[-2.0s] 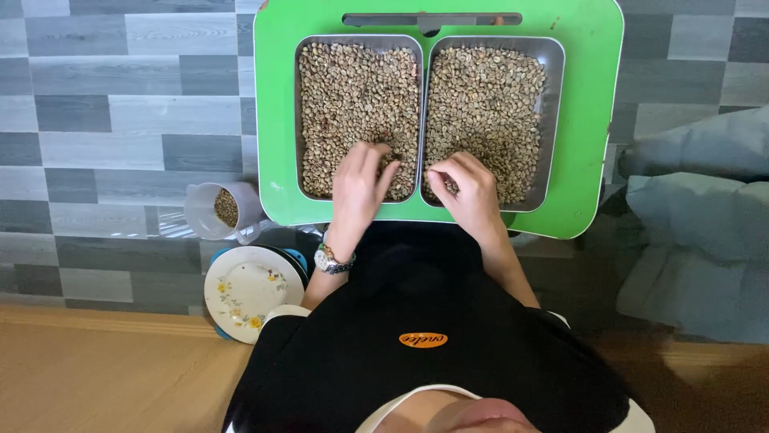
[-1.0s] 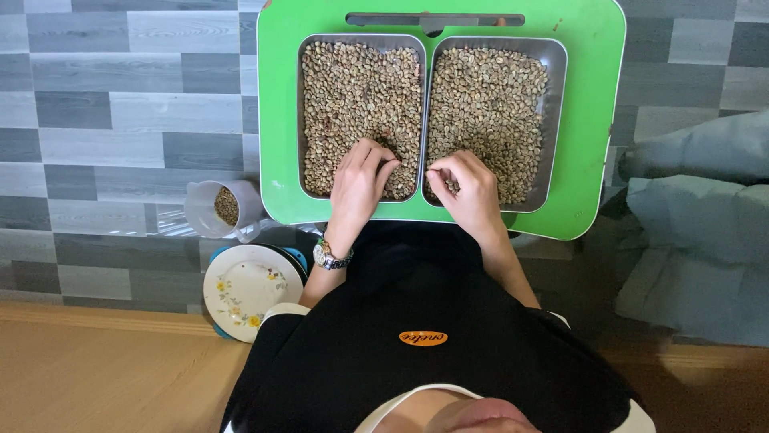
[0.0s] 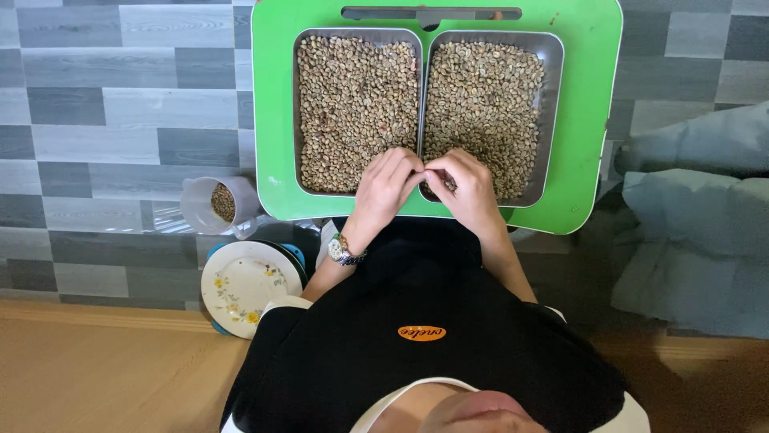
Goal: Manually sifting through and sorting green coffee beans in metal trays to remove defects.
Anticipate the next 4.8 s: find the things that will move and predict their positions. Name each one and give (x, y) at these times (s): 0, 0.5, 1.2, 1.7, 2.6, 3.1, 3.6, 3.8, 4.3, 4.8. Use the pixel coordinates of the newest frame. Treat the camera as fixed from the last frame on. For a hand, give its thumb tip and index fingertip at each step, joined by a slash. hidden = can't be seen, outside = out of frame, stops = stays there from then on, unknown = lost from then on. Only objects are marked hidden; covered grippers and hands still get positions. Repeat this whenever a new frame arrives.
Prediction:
left hand: (431, 171)/(423, 167) (400, 155)/(385, 146) (410, 163)/(409, 162) (427, 172)/(421, 171) (420, 168)/(407, 157) (403, 161)/(388, 146) (395, 151)/(391, 149) (401, 154)/(395, 152) (423, 167)/(422, 164) (432, 167)/(427, 170)

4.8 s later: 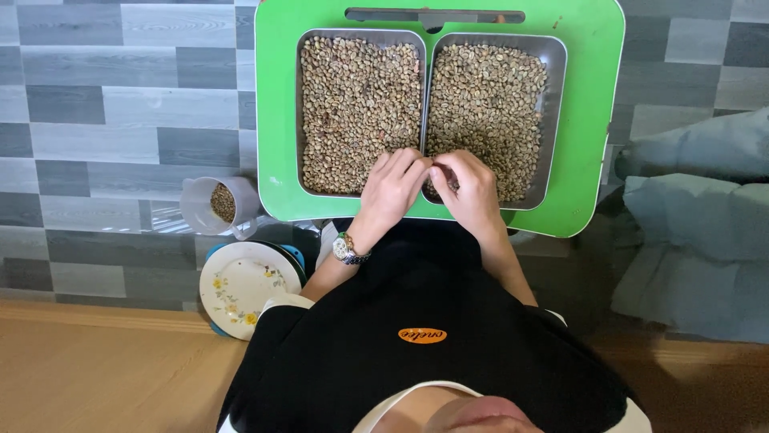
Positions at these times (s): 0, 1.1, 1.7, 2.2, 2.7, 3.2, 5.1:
left hand: (434, 166)/(429, 169) (373, 151)/(331, 128) (396, 145)/(389, 146) (407, 153)/(398, 154) (433, 170)/(419, 174) (399, 139)/(381, 114) (375, 91)/(364, 97)

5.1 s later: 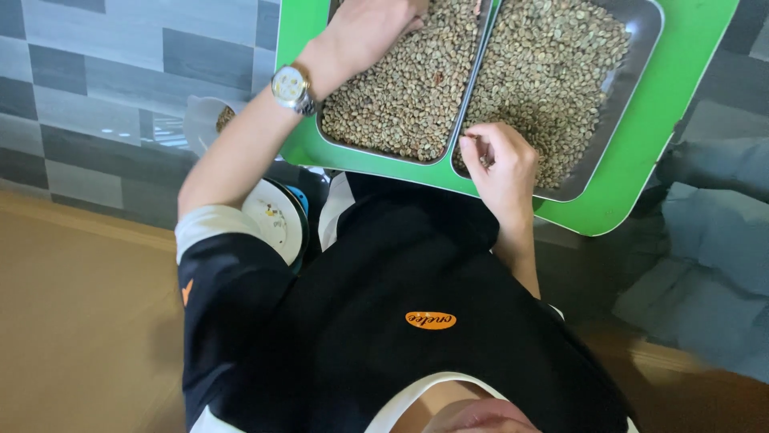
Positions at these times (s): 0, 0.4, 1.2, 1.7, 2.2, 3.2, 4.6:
left hand: (420, 19)/(406, 25) (436, 69)/(433, 65) (479, 129)/(487, 116) (431, 97)/(409, 55) (437, 116)/(443, 97) (390, 97)/(392, 59) (381, 5)/outside
right hand: (463, 134)/(468, 134) (466, 134)/(471, 128) (472, 128)/(477, 138) (476, 123)/(480, 127) (471, 123)/(476, 124) stops

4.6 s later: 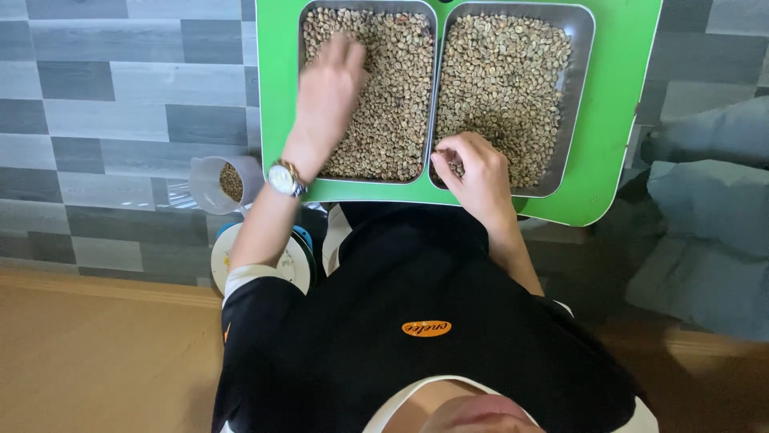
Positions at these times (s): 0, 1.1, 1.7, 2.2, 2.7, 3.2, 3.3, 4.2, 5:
green coffee bean: hidden (432, 151) (444, 150) (459, 143) (466, 140) hidden hidden hidden hidden
left hand: (345, 61)/(351, 50) (424, 154)/(434, 155) (439, 154)/(441, 159) (441, 149)/(443, 151) (443, 146)/(440, 150) (441, 149)/(447, 147) (440, 152)/(447, 150) (396, 134)/(381, 120) (389, 135)/(381, 139)
right hand: (437, 153)/(442, 148) (435, 152)/(436, 149) (445, 153)/(443, 154) (466, 142)/(456, 135) (469, 139)/(462, 131) (477, 141)/(471, 129) (479, 141)/(474, 128) (464, 144)/(458, 143) (459, 146)/(454, 146)

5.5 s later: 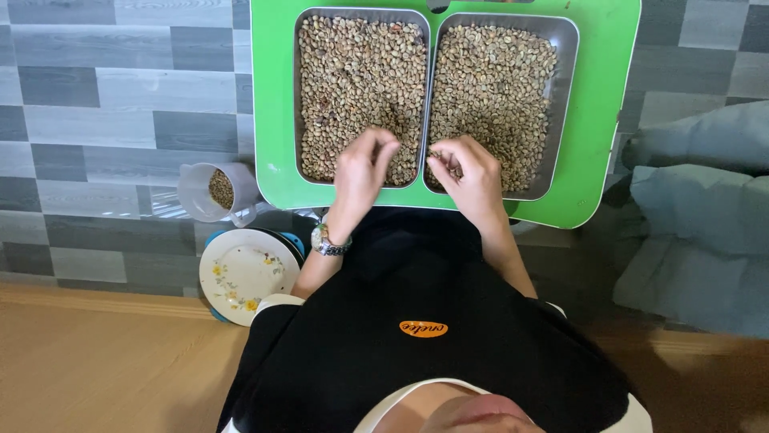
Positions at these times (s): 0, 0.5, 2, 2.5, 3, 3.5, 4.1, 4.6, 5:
green coffee bean: (398, 142) (432, 153) hidden hidden hidden hidden hidden hidden hidden
brownish coffee bean: hidden hidden hidden (391, 130) (425, 131) hidden hidden hidden hidden
left hand: (401, 144)/(395, 146) (434, 158)/(429, 160) (384, 143)/(372, 142) (395, 132)/(385, 132) (427, 128)/(419, 123) (465, 156)/(458, 158) (467, 163)/(463, 163) (457, 161)/(449, 160) (389, 154)/(376, 137)
right hand: (432, 154)/(434, 148) (432, 157)/(432, 159) (461, 151)/(462, 166) (455, 149)/(455, 164) (452, 149)/(447, 140) (463, 152)/(473, 126) (454, 158)/(457, 135) (453, 157)/(453, 136) (451, 156)/(451, 136)

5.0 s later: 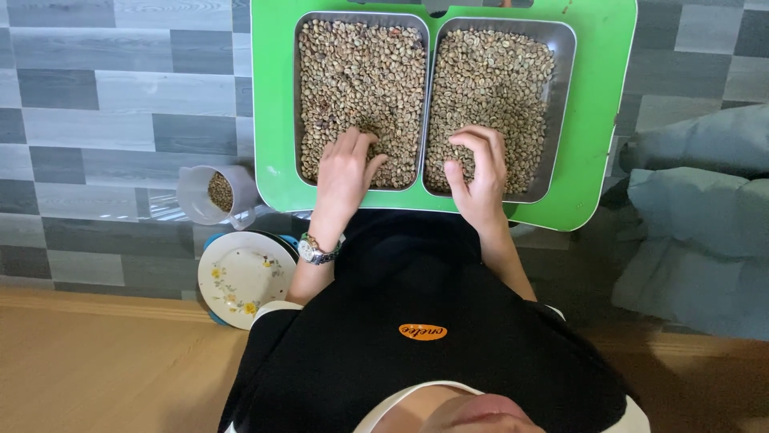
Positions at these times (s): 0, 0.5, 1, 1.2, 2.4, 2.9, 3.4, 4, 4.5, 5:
reddish coffee bean: hidden (397, 150) (432, 158) (434, 159) hidden hidden hidden hidden hidden hidden
left hand: (387, 157)/(374, 140) (401, 153)/(395, 154) (438, 164)/(434, 165) (438, 164)/(435, 165) (376, 144)/(366, 136) (379, 118)/(379, 117) (409, 124)/(404, 130) (436, 155)/(427, 158) (380, 136)/(369, 119) (383, 125)/(380, 122)
right hand: (447, 158)/(447, 139) (426, 164)/(430, 155) (435, 161)/(435, 158) (435, 159)/(436, 157) (450, 149)/(449, 152) (447, 148)/(446, 152) (445, 153)/(445, 149) (445, 151)/(440, 152) (456, 147)/(451, 149) (444, 151)/(445, 148)

